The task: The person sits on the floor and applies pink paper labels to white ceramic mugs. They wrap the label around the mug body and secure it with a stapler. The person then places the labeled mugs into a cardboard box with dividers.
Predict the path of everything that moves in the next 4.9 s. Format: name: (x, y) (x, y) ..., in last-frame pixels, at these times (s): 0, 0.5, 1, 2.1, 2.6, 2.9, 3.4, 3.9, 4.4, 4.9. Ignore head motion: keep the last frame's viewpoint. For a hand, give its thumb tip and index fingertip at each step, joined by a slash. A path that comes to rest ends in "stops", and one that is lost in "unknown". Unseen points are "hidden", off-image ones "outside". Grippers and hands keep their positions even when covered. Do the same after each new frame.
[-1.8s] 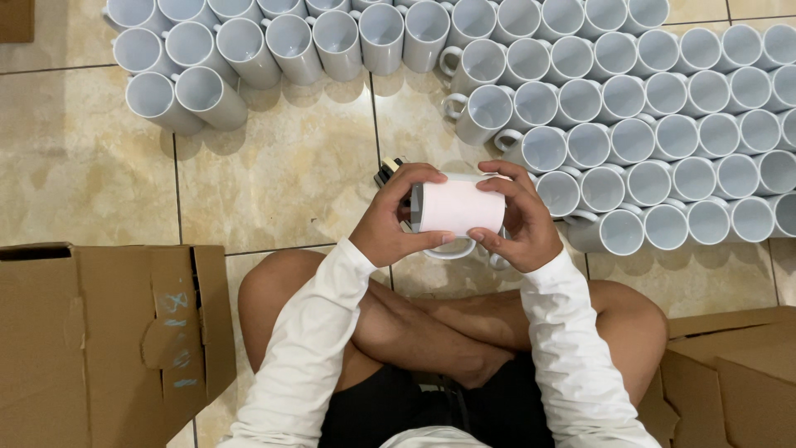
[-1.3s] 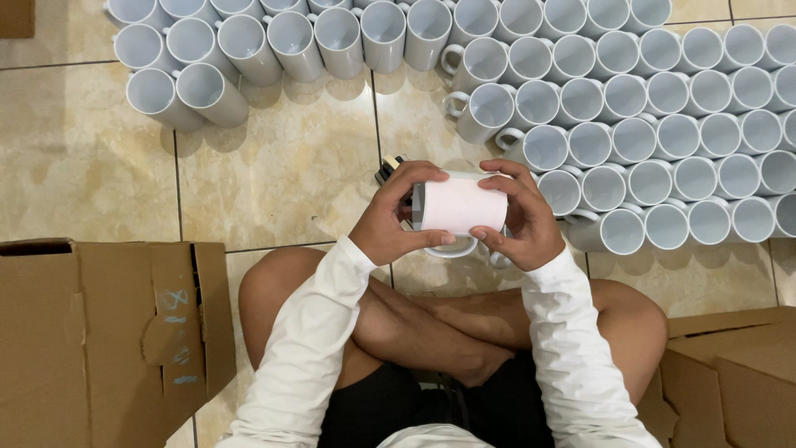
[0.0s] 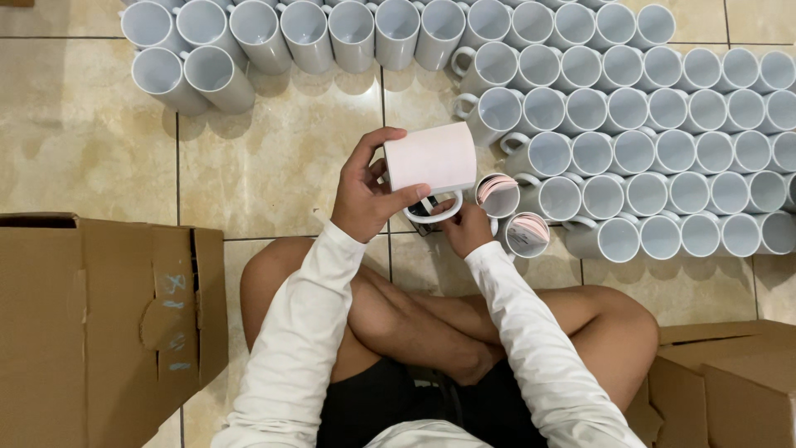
white mug with pink label: (430, 159) (426, 156) (438, 167) (468, 206) (470, 215) (471, 212) (471, 213) (458, 188) (424, 159) (420, 158)
left hand: (427, 191)/(400, 137) (424, 192)/(396, 136) (437, 206)/(414, 149) (466, 236)/(479, 201) (469, 245)/(481, 213) (470, 243)/(483, 209) (468, 244)/(479, 209) (452, 223)/(443, 166) (418, 194)/(391, 136) (415, 192)/(387, 135)
right hand: (437, 214)/(434, 210) (443, 230)/(455, 219) (447, 239)/(460, 225) (488, 201)/(488, 195) (495, 194)/(517, 169) (494, 201)/(518, 170) (486, 210)/(518, 176) (506, 190)/(513, 167) (442, 223)/(445, 214) (444, 217)/(434, 213)

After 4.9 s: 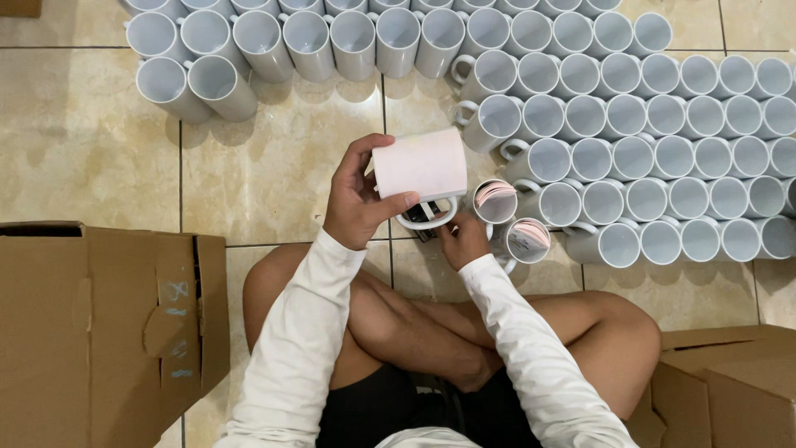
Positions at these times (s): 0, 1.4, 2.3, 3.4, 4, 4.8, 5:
white mug with pink label: (419, 165) (437, 166) (463, 179) (457, 181) (457, 189) (463, 240) (463, 236)
left hand: (414, 199)/(386, 143) (438, 199)/(409, 149) (469, 213)/(444, 166) (455, 211)/(430, 163) (464, 215)/(446, 165) (462, 270)/(489, 204) (465, 269)/(489, 202)
right hand: (443, 223)/(434, 219) (456, 243)/(452, 237) (469, 206)/(508, 196) (461, 207)/(503, 192) (495, 213)/(512, 191) (465, 265)/(456, 260) (464, 264)/(464, 261)

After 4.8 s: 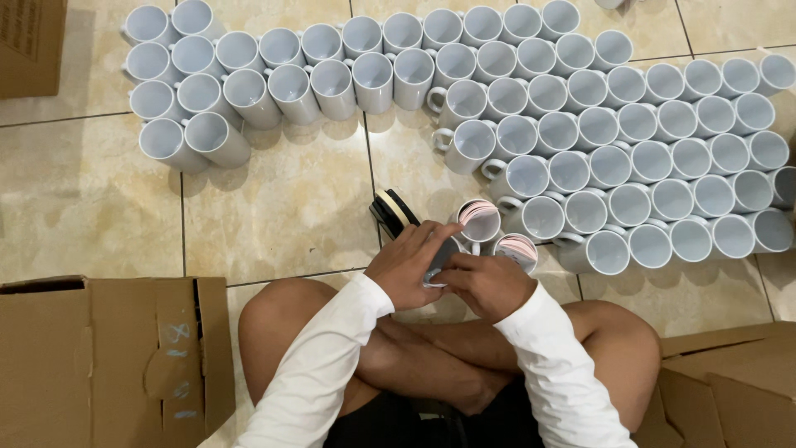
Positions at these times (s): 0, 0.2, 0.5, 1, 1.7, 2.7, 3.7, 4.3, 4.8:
white mug with pink label: (440, 261) (441, 257) (447, 249) (459, 242) (646, 298) (654, 298) (451, 286) (453, 283) (458, 284)
left hand: (442, 291)/(461, 226) (445, 290)/(460, 224) (452, 284)/(454, 212) (463, 274)/(454, 211) (618, 331)/(627, 258) (625, 328)/(638, 273) (443, 308)/(454, 269) (442, 310)/(455, 271) (453, 308)/(463, 272)
right hand: (446, 286)/(437, 282) (445, 285)/(445, 282) (453, 277)/(453, 274) (465, 268)/(468, 267) (626, 325)/(626, 328) (637, 322)/(630, 322) (454, 311)/(453, 307) stops

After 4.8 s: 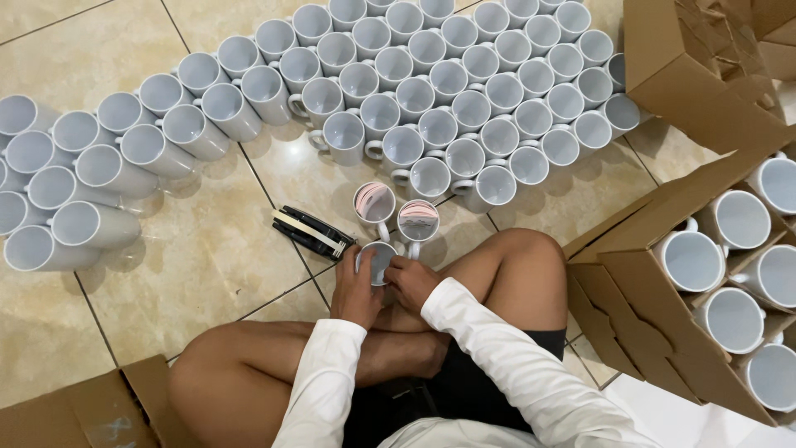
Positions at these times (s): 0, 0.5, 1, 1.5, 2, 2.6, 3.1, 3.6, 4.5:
cardboard box with dividers: (703, 72) (703, 72) (703, 72) (763, 33) (721, 52) (739, 22) outside outside outside
left hand: (379, 288)/(374, 252) (386, 283)/(379, 245) (573, 206)/(587, 167) (688, 121)/(705, 89) (649, 92)/(676, 66) (673, 81)/(693, 62) (705, 81)/(747, 69) (740, 195)/outside (722, 251)/(762, 260)
right hand: (390, 285)/(389, 283) (394, 278)/(389, 272) (571, 218)/(569, 200) (693, 131)/(709, 111) (670, 112)/(680, 94) (670, 116)/(685, 94) outside outside outside

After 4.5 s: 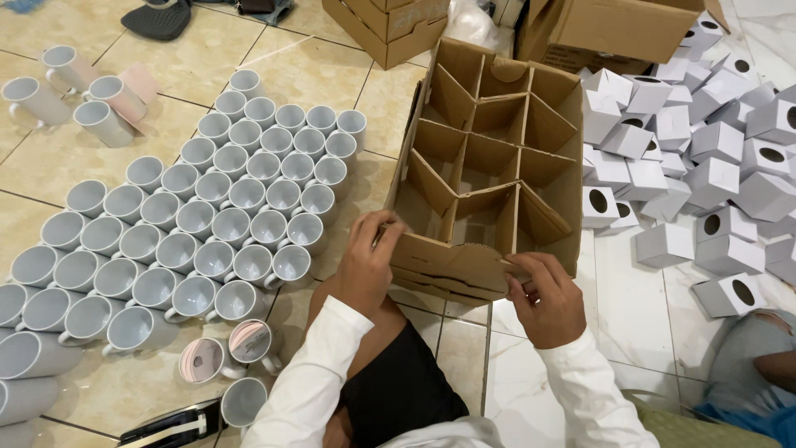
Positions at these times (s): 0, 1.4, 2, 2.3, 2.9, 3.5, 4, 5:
white mug with pink label: (245, 403) (245, 403) (245, 403) (246, 404) (245, 401) (296, 376) (398, 372) (447, 184)
cardboard box with dividers: (491, 168) (522, 163) stops
left hand: (385, 236)/(404, 226) (362, 274)/(358, 259) outside/(197, 442) (238, 436)/(224, 420) (233, 434)/(220, 435) (246, 391)/(267, 364) (362, 330)/(403, 340) (400, 224)/(397, 217)
right hand: (516, 275)/(512, 259) (431, 328)/(437, 325) (245, 408)/(240, 402) (265, 415)/(250, 408) (266, 409)/(256, 420) (301, 397)/(290, 406) (417, 382)/(418, 385) (430, 208)/(455, 194)

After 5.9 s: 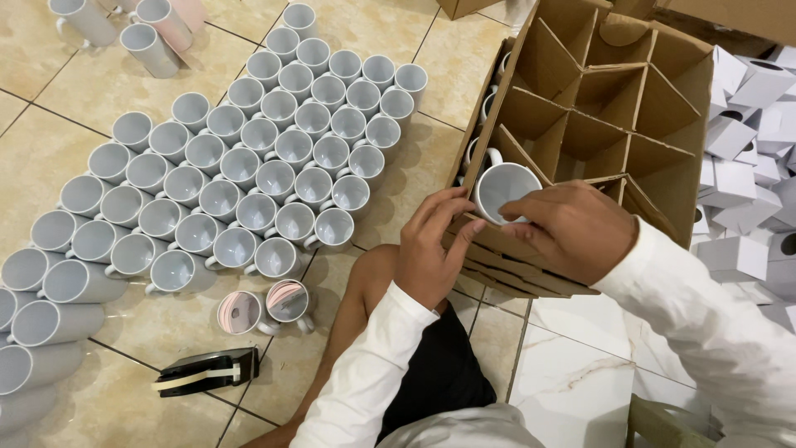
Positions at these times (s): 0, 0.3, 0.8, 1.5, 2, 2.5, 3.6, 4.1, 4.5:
plain white mug: (276, 259) (276, 259) (276, 259) (278, 257) (268, 255) (243, 344) (224, 347) (241, 346) (206, 364)
left hand: (481, 216)/(474, 207) (486, 224)/(477, 209) (325, 296)/(316, 284) (264, 302)/(254, 285) (253, 306)/(232, 287) (194, 360)/(202, 343) (223, 373)/(219, 358) (215, 378)/(212, 351) (190, 373)/(199, 359)
right hand: (507, 230)/(501, 216) (516, 250)/(509, 222) (332, 318)/(332, 312) (296, 272)/(282, 277) (282, 273)/(270, 274) (217, 315)/(209, 312) (236, 350)/(222, 301) (253, 311)/(263, 325) (231, 372)/(205, 351)

